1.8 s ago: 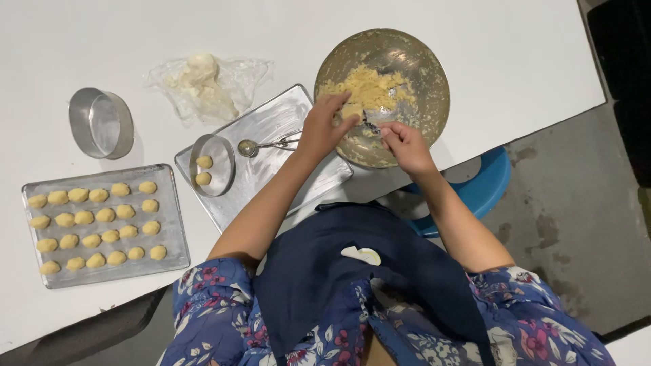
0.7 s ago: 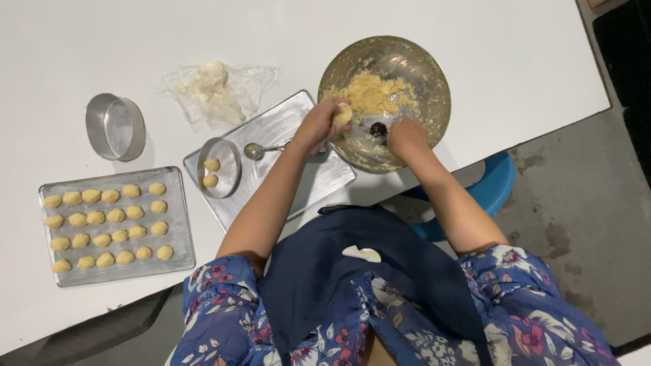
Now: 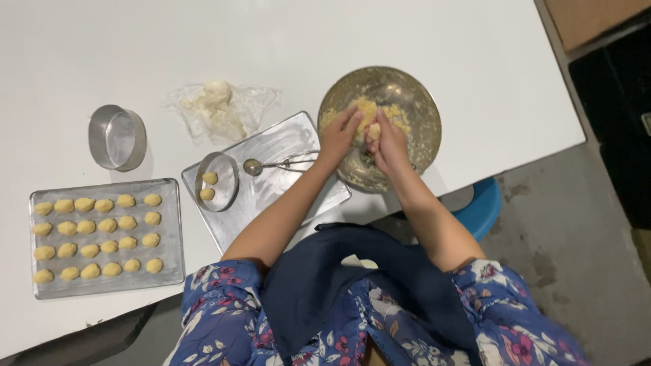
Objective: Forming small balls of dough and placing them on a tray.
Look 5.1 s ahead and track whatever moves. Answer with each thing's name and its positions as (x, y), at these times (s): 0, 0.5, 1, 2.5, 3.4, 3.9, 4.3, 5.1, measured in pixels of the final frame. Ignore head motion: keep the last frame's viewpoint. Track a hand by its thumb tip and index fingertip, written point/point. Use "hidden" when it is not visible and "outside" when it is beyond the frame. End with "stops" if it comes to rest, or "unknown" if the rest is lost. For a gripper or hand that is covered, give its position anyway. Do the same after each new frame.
yellow dough ball: (373, 131) (366, 122) (358, 113) (382, 133) (383, 135) (371, 140) (362, 144) (210, 171)
left hand: (361, 114)/(356, 106) (353, 98)/(373, 108) (348, 92)/(381, 101) (346, 96)/(368, 97) (351, 105)/(368, 109) (359, 105)/(363, 130) (345, 121)/(354, 120) (224, 173)/(212, 166)
right hand: (382, 111)/(373, 124) (353, 107)/(349, 88) (362, 121)/(358, 101) (391, 101)/(383, 128) (390, 110)/(384, 130) (387, 120)/(365, 120) (375, 119)/(366, 142) (374, 126)/(361, 129)

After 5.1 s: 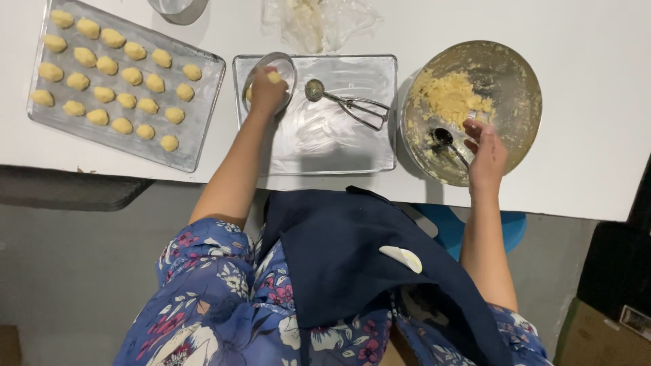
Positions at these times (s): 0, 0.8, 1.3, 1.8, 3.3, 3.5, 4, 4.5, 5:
large steel mixing bowl: (471, 113) (471, 113) (471, 113) (487, 114) (478, 125) stops
black measuring spoon: (451, 145) (451, 145) (449, 140) (469, 117) (463, 138) (467, 141) (478, 139) (478, 139) (448, 148)
yellow dough ball: (274, 77) (287, 64) (283, 67) stops
yellow dough ball: hidden hidden hidden hidden hidden hidden (470, 115) (473, 119) (455, 112)
left hand: (283, 84)/(273, 70) (289, 73)/(277, 50) (337, 63)/(331, 30) (418, 148)/(422, 89) (460, 155)/(476, 114) (460, 158)/(475, 115) (472, 131)/(483, 102) (466, 121)/(484, 111) (458, 102)/(461, 104)
right hand: (492, 127)/(469, 121) (534, 151)/(513, 142) (461, 158)/(465, 162) (475, 137)/(470, 131) (471, 154)/(464, 141) (473, 154)/(467, 141) (482, 155)/(476, 141) (481, 158)/(473, 146) (455, 151)/(459, 154)

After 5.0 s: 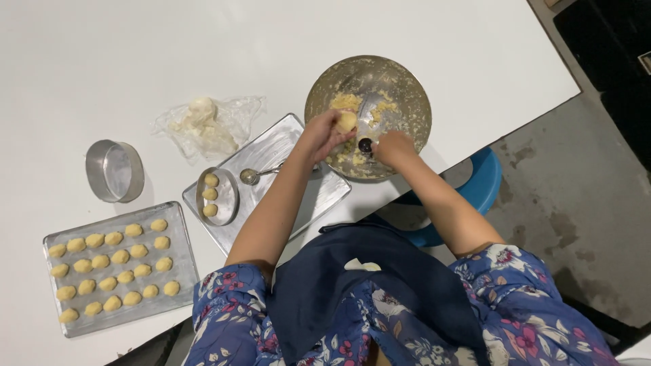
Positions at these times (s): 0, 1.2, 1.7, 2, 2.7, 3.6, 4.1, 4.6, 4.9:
yellow dough ball: (346, 122) hidden hidden hidden (357, 127) (361, 131) (314, 143) (215, 203) (217, 203)
left hand: (339, 115)/(347, 113) (371, 100)/(375, 107) (349, 104)/(367, 115) (367, 100)/(368, 120) (343, 105)/(364, 114) (339, 113)/(359, 119) (302, 123)/(320, 125) (223, 202)/(212, 199) (231, 207)/(224, 205)
right hand: (376, 146)/(385, 145) (385, 103)/(361, 107) (360, 116)/(355, 116) (392, 106)/(372, 103) (369, 104)/(353, 96) (374, 102)/(354, 111) (388, 111)/(373, 114) (385, 113)/(370, 118) (391, 111)/(374, 116)

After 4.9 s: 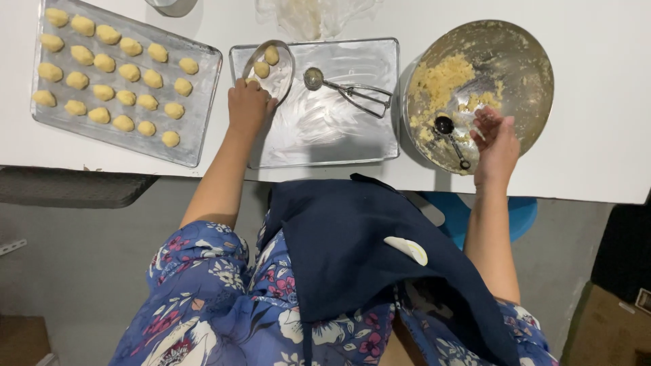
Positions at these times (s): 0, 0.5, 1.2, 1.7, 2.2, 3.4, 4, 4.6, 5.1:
large steel mixing bowl: (478, 97) (478, 97) (489, 96) (489, 92) (492, 94) (490, 101) (485, 105) (485, 104) (480, 107)
black measuring spoon: (450, 136) (453, 128) (488, 106) (430, 122) (455, 102) (468, 116) (472, 114) (471, 112) (472, 108)
yellow dough ball: (262, 90) (266, 94) (273, 99) stops
left hand: (272, 102)/(267, 96) (312, 47)/(326, 22) (415, 133)/(420, 113) (416, 131)/(429, 96) (424, 132)/(427, 100) (456, 138)/(475, 97) (460, 137)/(479, 95) (466, 122)/(492, 83) (458, 95)/(478, 44)
right hand: (516, 117)/(489, 109) (460, 150)/(470, 143) (491, 128)/(491, 121) (442, 141)/(429, 132) (462, 119)/(456, 111) (475, 131)/(470, 123) (480, 129)/(471, 120) stops

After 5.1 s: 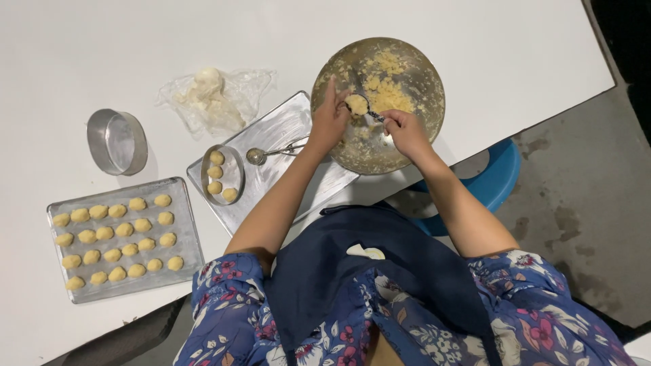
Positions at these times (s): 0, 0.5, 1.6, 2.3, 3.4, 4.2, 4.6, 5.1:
black measuring spoon: (370, 113) (378, 110) (365, 114) (391, 154) stops
yellow dough ball: (356, 104) (363, 100) hidden (369, 104) (361, 145) (358, 140) (361, 142) (365, 144)
left hand: (346, 112)/(333, 72) (367, 119)/(354, 84) (349, 97)/(344, 96) (372, 99)/(368, 77) (386, 129)/(391, 136) (359, 100)/(373, 117) (415, 130)/(410, 102) (360, 107)/(383, 110)
right hand: (389, 122)/(379, 118) (390, 119)/(383, 114) (380, 122)/(373, 116) (384, 83)/(371, 85) (379, 125)/(361, 124) (350, 130)/(347, 118) (375, 120)/(362, 131) (356, 130)/(348, 127)

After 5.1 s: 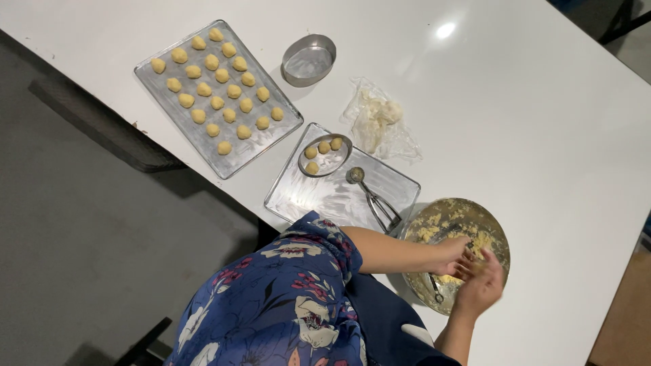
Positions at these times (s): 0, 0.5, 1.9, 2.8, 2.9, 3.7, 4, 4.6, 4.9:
large steel mixing bowl: (453, 256) (453, 256) (453, 256) (453, 256) (453, 256) (453, 256) (463, 248) (461, 254) (459, 252)
black measuring spoon: (434, 286) (434, 286) (434, 286) (434, 286) (434, 286) (447, 256) (515, 249) (428, 256) (438, 264)
yellow dough ball: (476, 268) hidden (468, 255) (355, 141) (344, 142) (382, 156) stops
left hand: (468, 239)/(475, 259) (499, 284)/(477, 288) (457, 246)/(461, 245) (359, 146)/(356, 137) (345, 149)/(344, 135) (430, 216)/(450, 219) (417, 253)/(431, 244) (420, 263)/(424, 241) (409, 257)/(437, 242)
right hand: (498, 262)/(482, 249) (495, 287)/(477, 281) (457, 256)/(474, 249) (457, 259)/(471, 251) (455, 260)/(467, 252) (450, 271)/(449, 274) (508, 266)/(513, 264) (432, 276)/(427, 271) (443, 278)/(436, 274)

